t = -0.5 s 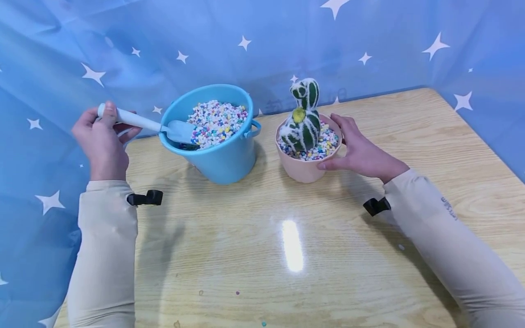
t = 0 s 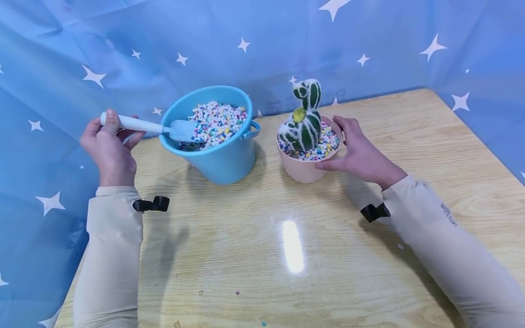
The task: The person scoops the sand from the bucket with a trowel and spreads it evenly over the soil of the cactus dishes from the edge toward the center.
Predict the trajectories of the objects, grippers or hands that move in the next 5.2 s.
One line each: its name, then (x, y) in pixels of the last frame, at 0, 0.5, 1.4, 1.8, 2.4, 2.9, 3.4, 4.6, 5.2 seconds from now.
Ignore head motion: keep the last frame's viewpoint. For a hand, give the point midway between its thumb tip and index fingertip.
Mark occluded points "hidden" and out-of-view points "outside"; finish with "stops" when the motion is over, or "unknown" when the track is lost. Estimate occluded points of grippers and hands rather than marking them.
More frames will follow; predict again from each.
light blue trowel with white handle: (156, 128) (156, 128) (158, 130) (159, 126) (178, 119) (206, 114) (228, 116) (257, 109) (239, 102)
pink pot with cactus: (308, 146) (310, 146) (315, 145) (315, 143) stops
left hand: (119, 111) (123, 114) (123, 120) (120, 119) (139, 112) (166, 106) (190, 103) (232, 82) (214, 76)

